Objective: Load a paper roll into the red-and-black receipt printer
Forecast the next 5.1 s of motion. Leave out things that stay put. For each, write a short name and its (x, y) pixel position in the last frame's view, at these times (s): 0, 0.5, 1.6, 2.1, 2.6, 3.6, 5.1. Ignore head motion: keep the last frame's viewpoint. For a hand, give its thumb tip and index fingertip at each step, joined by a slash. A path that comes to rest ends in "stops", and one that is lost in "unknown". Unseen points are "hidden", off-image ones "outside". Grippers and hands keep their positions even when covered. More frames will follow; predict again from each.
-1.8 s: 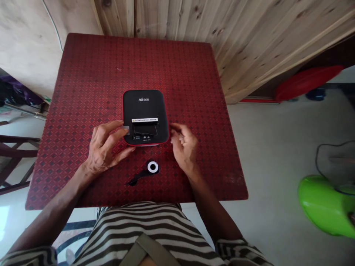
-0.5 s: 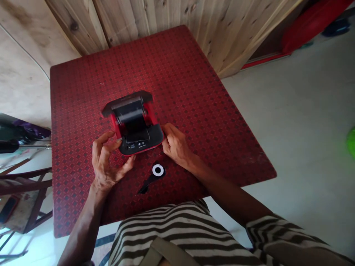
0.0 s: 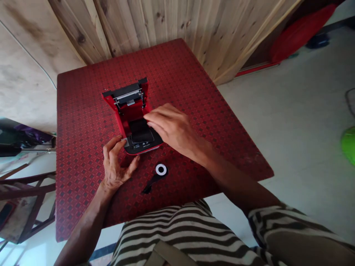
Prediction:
black paper roll with white end: (161, 171) (161, 171) (161, 171) (161, 171) (154, 144) (141, 128) hidden
black paper roll with white end: (138, 127) (136, 124) (178, 116) stops
left hand: (139, 155)/(126, 140) (139, 157)/(128, 139) (139, 156)/(130, 139) (140, 156)/(129, 139) (139, 158)/(129, 140) (139, 158)/(128, 141) (127, 137)/(134, 123)
right hand: (149, 122)/(144, 124) (138, 121)/(136, 127) (176, 121)/(176, 112) (162, 175)/(156, 162) (154, 157)/(155, 141) (140, 125)/(139, 126) (150, 144)/(141, 146)

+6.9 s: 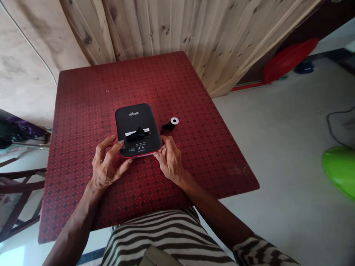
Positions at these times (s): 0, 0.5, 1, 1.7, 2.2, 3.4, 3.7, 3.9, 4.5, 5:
red-and-black receipt printer: (138, 131) (138, 131) (135, 126) (137, 127) (137, 127) (136, 125) (137, 124) stops
black paper roll with white end: hidden hidden (136, 130) (136, 127) (133, 124) (147, 172) stops
black paper roll with white end: (173, 123) (173, 123) (173, 123) (173, 123) (173, 123) (173, 123) (174, 123) (174, 124) (135, 129) (139, 127)
right hand: (155, 152)/(155, 141) (155, 151)/(156, 141) (162, 145)/(163, 133) (137, 123)/(133, 126) (136, 124)/(132, 125) (162, 170)/(160, 163) (174, 130)/(175, 112) (170, 130)/(169, 121) (141, 129)/(134, 130) (139, 121)/(139, 127)

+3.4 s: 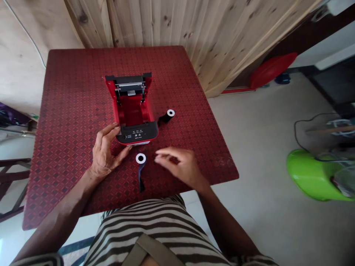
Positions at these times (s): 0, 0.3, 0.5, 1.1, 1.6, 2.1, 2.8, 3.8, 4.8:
black paper roll with white end: (169, 115) (170, 114) (169, 115) (132, 116) stops
left hand: (130, 146)/(120, 128) (131, 147)/(120, 128) (131, 147)/(120, 128) (131, 147)/(120, 129) (131, 148)/(121, 129) (109, 133)/(100, 107) (114, 88)/(116, 75) (129, 142)/(132, 122) (128, 146)/(120, 128)
right hand: (156, 158)/(155, 151) (169, 121)/(172, 104) (165, 121)/(164, 112) (138, 117)/(130, 118) (135, 110)/(135, 116) (140, 144)/(125, 121) (139, 132)/(132, 136) (141, 137)/(135, 136) (158, 123)/(151, 127)

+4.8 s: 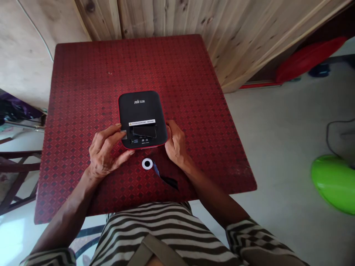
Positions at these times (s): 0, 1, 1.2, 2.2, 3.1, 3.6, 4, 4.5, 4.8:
red-and-black receipt printer: (142, 120) (141, 114) (139, 114) (141, 114) (141, 112) (141, 111) (140, 112) (143, 113) (144, 113)
black paper roll with white end: (148, 164) (148, 164) (148, 164) (148, 164) (147, 164) (139, 167) (143, 120) stops
black paper roll with white end: (140, 120) (140, 120) (138, 119) (190, 103) (186, 107) stops
right hand: (167, 125)/(159, 130) (164, 115)/(158, 114) (140, 115)/(136, 118) (187, 106)/(192, 100) (152, 158)/(144, 153) (144, 172)/(136, 163) (152, 124)/(141, 117) (147, 117)/(143, 119) (146, 116)/(141, 119)

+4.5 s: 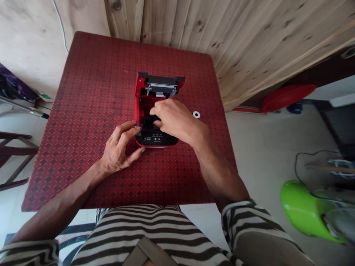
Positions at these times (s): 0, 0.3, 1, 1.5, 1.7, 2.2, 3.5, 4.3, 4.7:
red-and-black receipt printer: (157, 112) (157, 113) (158, 112) (158, 117) (157, 118) (157, 120) (155, 121) (154, 113) (155, 114)
left hand: (143, 148)/(141, 129) (143, 149)/(141, 128) (149, 97)/(142, 58) (146, 120)/(156, 115) (146, 131)/(153, 122) (152, 151)/(154, 121) (141, 146)/(140, 127) stops
right hand: (158, 117)/(154, 118) (156, 116)/(151, 118) (163, 128)/(157, 133) (160, 136)/(153, 142) (160, 139)/(153, 141) (180, 136)/(181, 124) (182, 131)/(166, 125) (188, 118)/(178, 113) (148, 114)/(145, 115)

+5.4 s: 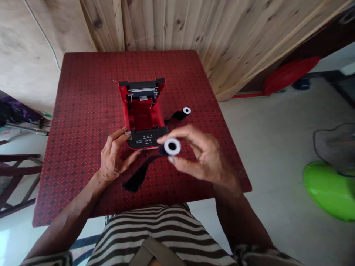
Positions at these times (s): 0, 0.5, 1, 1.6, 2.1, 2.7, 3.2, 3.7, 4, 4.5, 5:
black paper roll with white end: (172, 147) (157, 169) stops
black paper roll with white end: (185, 112) (185, 112) (186, 111) (149, 124) (142, 121) (143, 123) (143, 123) hidden hidden hidden hidden
left hand: (138, 150)/(131, 134) (139, 150)/(130, 134) (139, 150)/(130, 133) (139, 151)/(130, 135) (138, 152)/(131, 135) (137, 155)/(127, 134) (131, 93)/(121, 71) (136, 120)/(143, 110) (138, 144)/(144, 124) (145, 154)/(146, 125) (137, 151)/(131, 135)
right hand: (167, 157)/(162, 143) (159, 177)/(154, 161) (179, 118)/(182, 105) (152, 131)/(144, 124) (149, 115)/(140, 122) (157, 136)/(133, 121) (145, 139)/(143, 135) (154, 143)/(144, 142) (155, 142)/(144, 142) (159, 144)/(154, 135) (164, 136)/(158, 137)

